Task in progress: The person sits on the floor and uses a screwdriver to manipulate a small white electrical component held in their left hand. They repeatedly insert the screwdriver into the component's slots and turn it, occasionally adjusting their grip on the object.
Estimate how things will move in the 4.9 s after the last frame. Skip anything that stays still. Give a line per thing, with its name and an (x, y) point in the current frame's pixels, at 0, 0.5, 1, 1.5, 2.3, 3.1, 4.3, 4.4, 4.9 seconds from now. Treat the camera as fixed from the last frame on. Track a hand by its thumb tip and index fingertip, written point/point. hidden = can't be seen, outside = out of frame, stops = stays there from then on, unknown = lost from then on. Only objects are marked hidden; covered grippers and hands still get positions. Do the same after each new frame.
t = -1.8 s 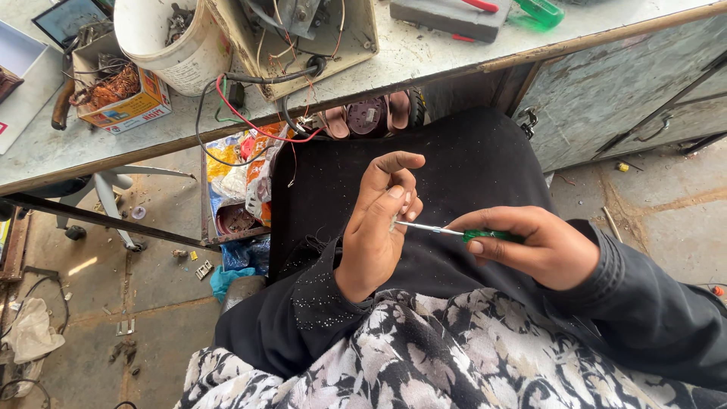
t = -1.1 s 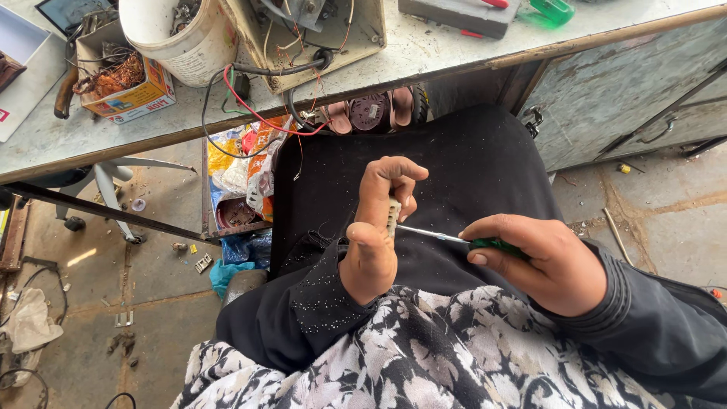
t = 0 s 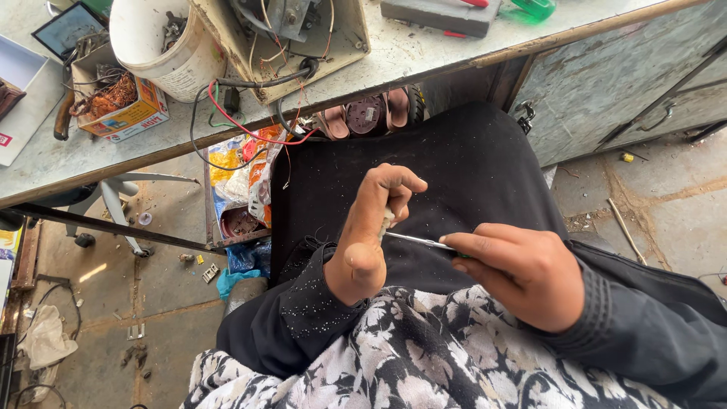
green-handled screwdriver: (450, 248) (452, 237) (452, 231) (447, 237) (441, 222) (441, 215) (464, 227) (462, 226) (460, 232)
small white terminal block: (386, 222) (385, 209) (383, 208) (385, 211) (384, 198) (384, 194) (394, 206) (391, 205) (392, 212)
left hand: (342, 267)/(417, 180) (343, 250)/(406, 160) (341, 248)/(401, 163) (341, 246)/(398, 163) (355, 212)/(400, 155) (361, 205)/(396, 158) (348, 247)/(412, 160) (344, 244)/(409, 161) (337, 249)/(410, 163)
right hand: (460, 269)/(449, 240) (454, 253)/(441, 224) (460, 240)/(439, 217) (461, 258)/(441, 227) (458, 239)/(440, 213) (457, 233)/(432, 203) (490, 251)/(452, 220) (490, 251)/(449, 223) (468, 255)/(452, 222)

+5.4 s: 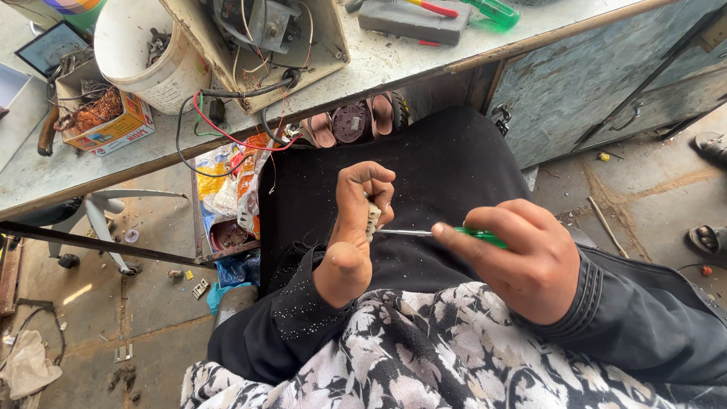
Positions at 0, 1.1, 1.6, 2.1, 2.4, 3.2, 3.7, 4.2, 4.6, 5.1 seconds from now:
green-handled screwdriver: (443, 234) (443, 243) (436, 237) (437, 237) (438, 236) (438, 240) (436, 238) (436, 238) (435, 230) (429, 225)
small white terminal block: (373, 220) (369, 220) (364, 220) (362, 219) (365, 219) (365, 219) (364, 219) (364, 218) (362, 214) (361, 211)
left hand: (322, 264)/(389, 171) (322, 265)/(382, 172) (314, 263)/(377, 171) (312, 264)/(376, 171) (314, 262)/(376, 171) (319, 256)/(380, 172) (319, 258)/(378, 171) (318, 256)/(378, 169) (320, 250)/(375, 169) (322, 243)/(372, 167)
right hand: (467, 252)/(440, 223) (455, 260)/(444, 231) (455, 258)/(433, 229) (449, 258)/(437, 227) (453, 252)/(441, 225) (447, 257)/(439, 229) (451, 258)/(435, 226) (451, 256)/(432, 226) (446, 248)/(435, 216) (443, 242)/(426, 215)

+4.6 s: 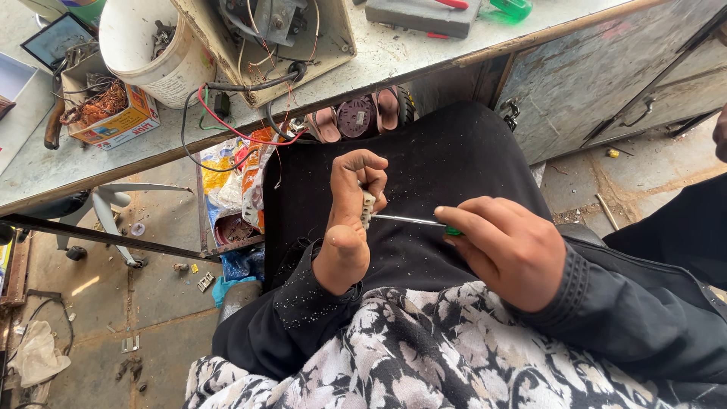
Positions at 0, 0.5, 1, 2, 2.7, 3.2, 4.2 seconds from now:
green-handled screwdriver: (441, 225) (435, 220) (439, 217) (436, 216) (429, 232) (428, 234) (436, 212)
left hand: (325, 245)/(381, 163) (327, 238)/(377, 160) (320, 243)/(378, 161) (332, 174)/(367, 154) (349, 179)/(365, 155) (353, 186)/(366, 158) (362, 192)/(376, 159)
right hand: (452, 243)/(441, 210) (449, 237)/(432, 210) (453, 230)/(444, 203) (456, 231)/(431, 211) (444, 234)/(422, 226) (442, 231)/(419, 235) (456, 221)/(436, 205)

